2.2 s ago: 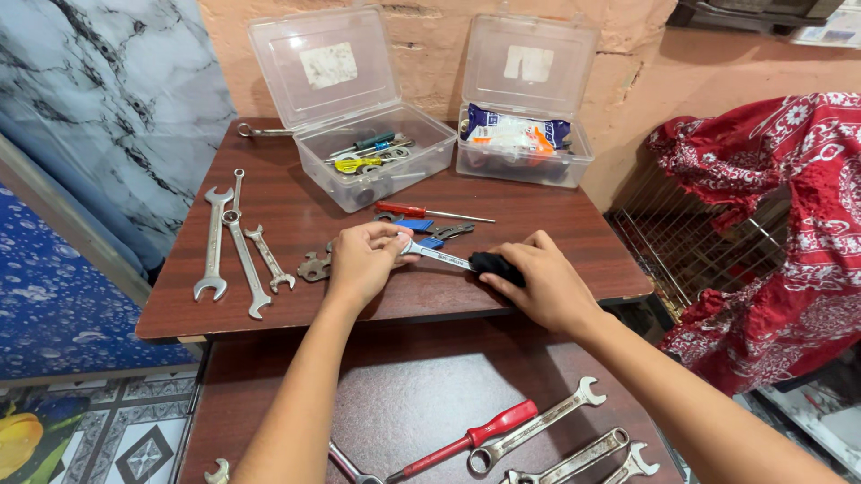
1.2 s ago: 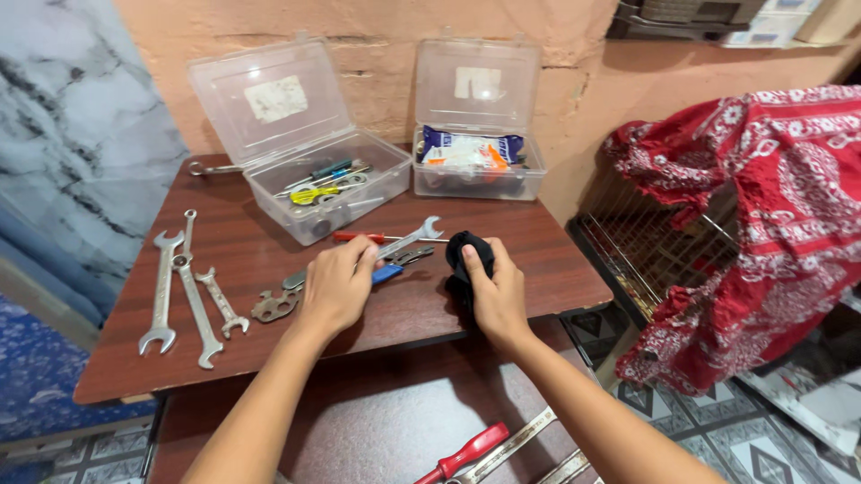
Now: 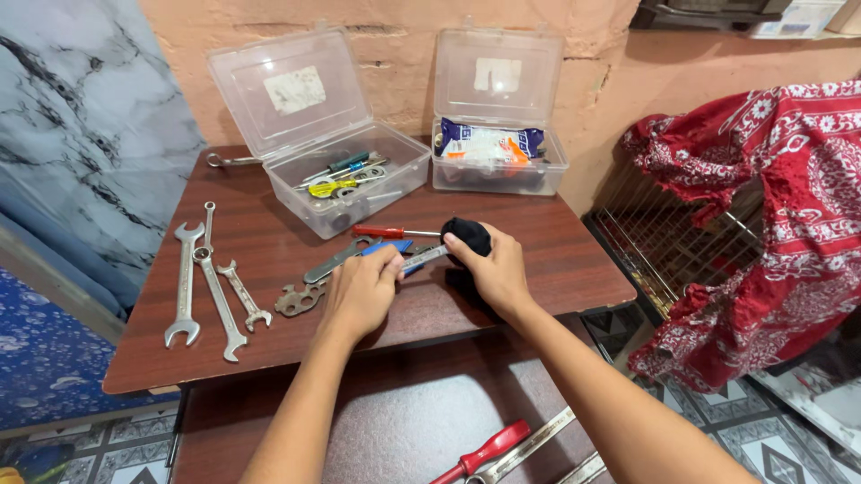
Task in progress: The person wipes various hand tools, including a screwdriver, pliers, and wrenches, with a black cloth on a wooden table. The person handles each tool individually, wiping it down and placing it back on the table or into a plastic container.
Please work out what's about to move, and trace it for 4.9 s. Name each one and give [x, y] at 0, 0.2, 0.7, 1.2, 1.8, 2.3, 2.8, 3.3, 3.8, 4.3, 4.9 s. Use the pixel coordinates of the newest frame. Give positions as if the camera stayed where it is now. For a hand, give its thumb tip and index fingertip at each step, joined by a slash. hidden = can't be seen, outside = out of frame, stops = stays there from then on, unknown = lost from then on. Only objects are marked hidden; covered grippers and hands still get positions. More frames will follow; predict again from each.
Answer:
silver combination wrench: [414, 261] [420, 261] [411, 254] [401, 261] [398, 258] [389, 232] [386, 234] [350, 221] [380, 226] [448, 236] [445, 227]
black cloth: [464, 251] [469, 254] [413, 251] [424, 245] [416, 250] [472, 240] [477, 258] [466, 247] [444, 256] [466, 254] [451, 267]
left hand: [398, 256]/[395, 271] [400, 258]/[399, 273] [389, 254]/[389, 265] [391, 255]/[392, 272] [388, 255]/[392, 270] [378, 244]/[380, 258] [370, 246]/[377, 264] [350, 239]/[359, 246] [383, 241]/[388, 243] [454, 255]/[448, 245] [394, 216]/[392, 227]
right hand: [449, 239]/[455, 238] [458, 226]/[458, 248] [424, 261]/[421, 240] [432, 247]/[427, 227] [425, 247]/[419, 225] [502, 222]/[494, 221] [520, 227]/[505, 218] [473, 200]/[492, 217] [467, 223]/[466, 242] [463, 233]/[462, 220] [453, 233]/[449, 243]

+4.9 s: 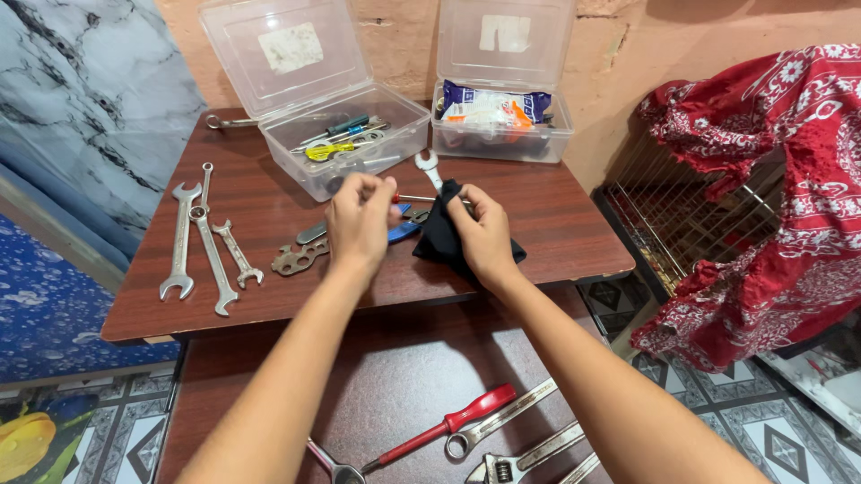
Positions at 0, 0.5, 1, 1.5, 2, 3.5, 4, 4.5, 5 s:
silver combination wrench: [441, 192] [382, 204] [371, 204] [379, 203] [400, 208] [410, 232] [407, 221] [429, 204] [393, 187]
black cloth: [447, 233] [434, 246] [429, 244] [429, 240] [445, 228] [439, 233] [450, 229] [455, 225] [442, 238]
left hand: [389, 178]/[387, 191] [347, 171]/[368, 179] [319, 175]/[341, 171] [369, 189]/[372, 173] [387, 211]/[393, 197] [414, 227]/[402, 229] [402, 222]/[399, 217] [425, 177]/[423, 177] [377, 158]/[382, 170]
right hand: [449, 198]/[445, 209] [422, 225]/[423, 226] [420, 229]/[424, 228] [420, 238]/[433, 235] [457, 193]/[448, 202] [437, 212]/[442, 219] [457, 192]/[464, 204] [429, 199]/[424, 196] [416, 216]/[419, 230]

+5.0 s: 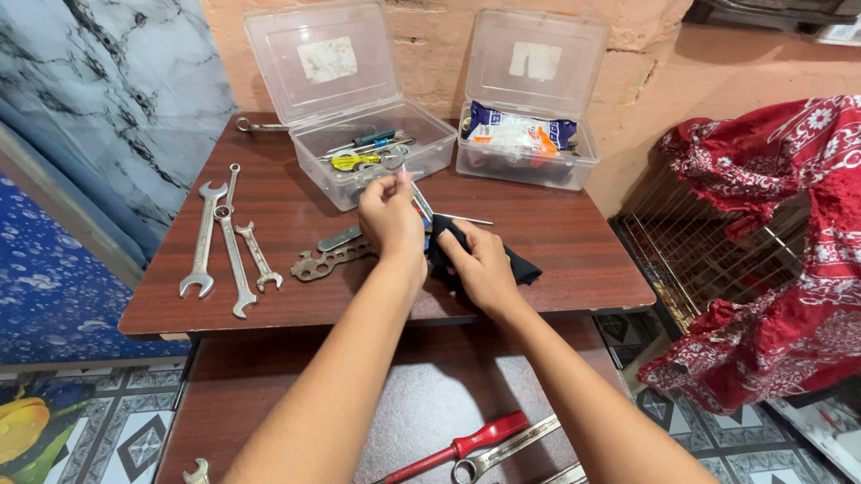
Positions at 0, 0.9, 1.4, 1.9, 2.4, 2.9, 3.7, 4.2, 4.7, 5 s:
silver combination wrench: [418, 202] [393, 189] [410, 229] [415, 234] [410, 239] [405, 227] [401, 238] [375, 204] [401, 220] [438, 214]
black cloth: [464, 255] [473, 260] [473, 254] [479, 250] [496, 250] [479, 250] [493, 247] [465, 239] [451, 249] [463, 256]
left hand: [405, 172]/[409, 185] [386, 196]/[398, 194] [402, 234]/[402, 232] [406, 235]/[407, 236] [406, 238]/[406, 234] [396, 227]/[400, 230] [395, 235]/[396, 230] [364, 212]/[368, 196] [387, 228]/[395, 223] [433, 228]/[430, 223]
right hand: [441, 233]/[441, 246] [460, 219]/[458, 242] [459, 223]/[465, 199] [455, 220]/[458, 204] [430, 231]/[419, 215] [465, 206]/[473, 179] [421, 233]/[417, 223] [456, 203]/[463, 197] [451, 210]/[441, 205] [447, 212]/[434, 210]

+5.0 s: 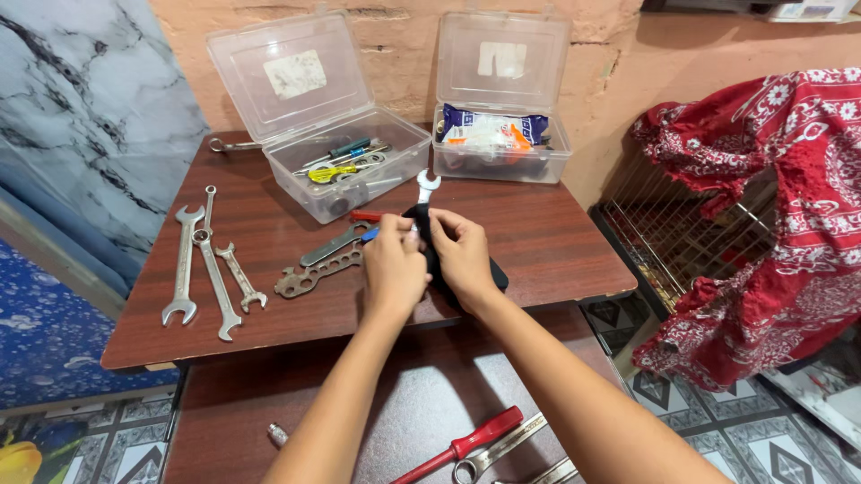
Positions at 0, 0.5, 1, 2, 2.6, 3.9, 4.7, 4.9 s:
silver combination wrench: [418, 221] [409, 238] [368, 213] [370, 201] [382, 242] [380, 256] stops
black cloth: [447, 261] [469, 267] [456, 263] [468, 262] [477, 261] [474, 266] stops
left hand: [414, 235]/[411, 230] [394, 193]/[389, 201] [339, 161]/[346, 162] [379, 206]/[383, 191] [372, 242]/[373, 244] [372, 249]/[371, 252] stops
right hand: [427, 218]/[415, 217] [404, 235]/[393, 240] [393, 245]/[391, 255] [401, 231]/[406, 247] [451, 223]/[445, 219] [401, 252]/[393, 237] stops

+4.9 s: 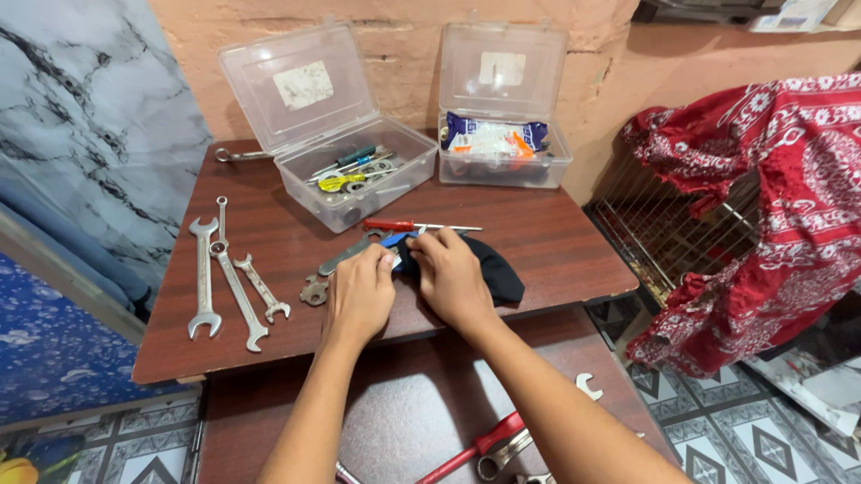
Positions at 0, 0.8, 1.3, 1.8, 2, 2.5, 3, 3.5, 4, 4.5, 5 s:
silver combination wrench: [394, 261] [385, 230] [389, 223] [448, 230] [450, 237] [406, 234] [381, 238] [371, 242] [388, 262] [381, 266] [382, 274]
black cloth: [484, 270] [492, 270] [454, 254] [451, 267] [452, 270] [472, 283] [478, 274] [483, 274] [495, 269] [513, 259] [495, 260]
left hand: [388, 255]/[387, 256] [372, 239]/[369, 255] [386, 233]/[390, 240] [433, 255]/[432, 249] [421, 243]/[413, 251] [393, 203]/[402, 215] [383, 224]/[389, 220] [386, 233]/[398, 227] [383, 239]/[405, 239] [388, 272]/[380, 259] [390, 279]/[387, 264]
right hand: [416, 255]/[413, 244] [453, 229]/[455, 224] [457, 224]/[447, 221] [450, 225]/[438, 236] [451, 227]/[440, 238] [417, 250]/[408, 263] [406, 266]/[406, 259] [413, 263]/[413, 265] [415, 293]/[441, 305] [479, 230]/[479, 216] [433, 243]/[429, 230]

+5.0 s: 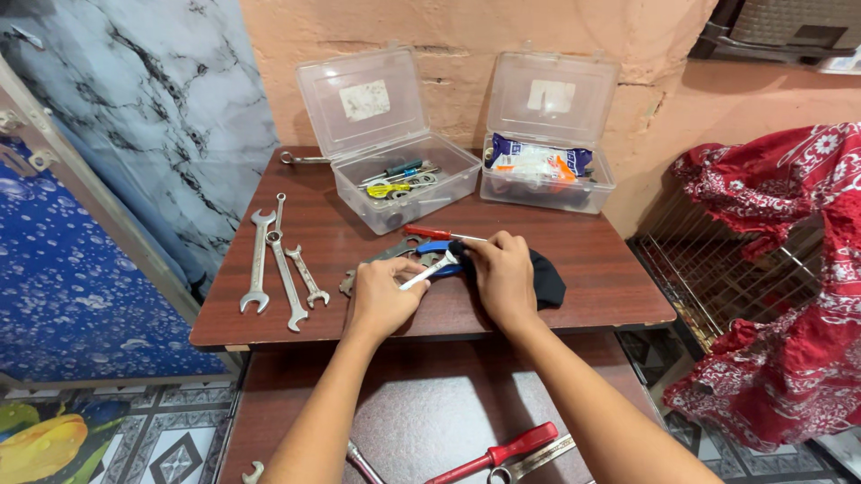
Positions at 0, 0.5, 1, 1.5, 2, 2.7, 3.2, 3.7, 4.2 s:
silver combination wrench: [418, 277] [418, 269] [422, 269] [434, 216] [439, 148] [421, 184] hidden hidden hidden
black cloth: [529, 276] [534, 278] [533, 279] [500, 279] [500, 279] [500, 279] [500, 279] [523, 281] [540, 279]
left hand: [426, 282]/[424, 268] [422, 267]/[423, 268] [416, 267]/[421, 272] [410, 215]/[416, 217] [383, 210]/[379, 193] [386, 224]/[373, 193] [377, 232]/[371, 191] [428, 258]/[451, 228] [434, 234]/[439, 232]
right hand: [470, 252]/[466, 240] [490, 248]/[491, 240] [467, 255]/[475, 225] [474, 210]/[467, 215] [475, 130]/[471, 141] [447, 171]/[450, 160] [457, 206]/[464, 196] [480, 263]/[478, 244] [509, 243]/[515, 237]

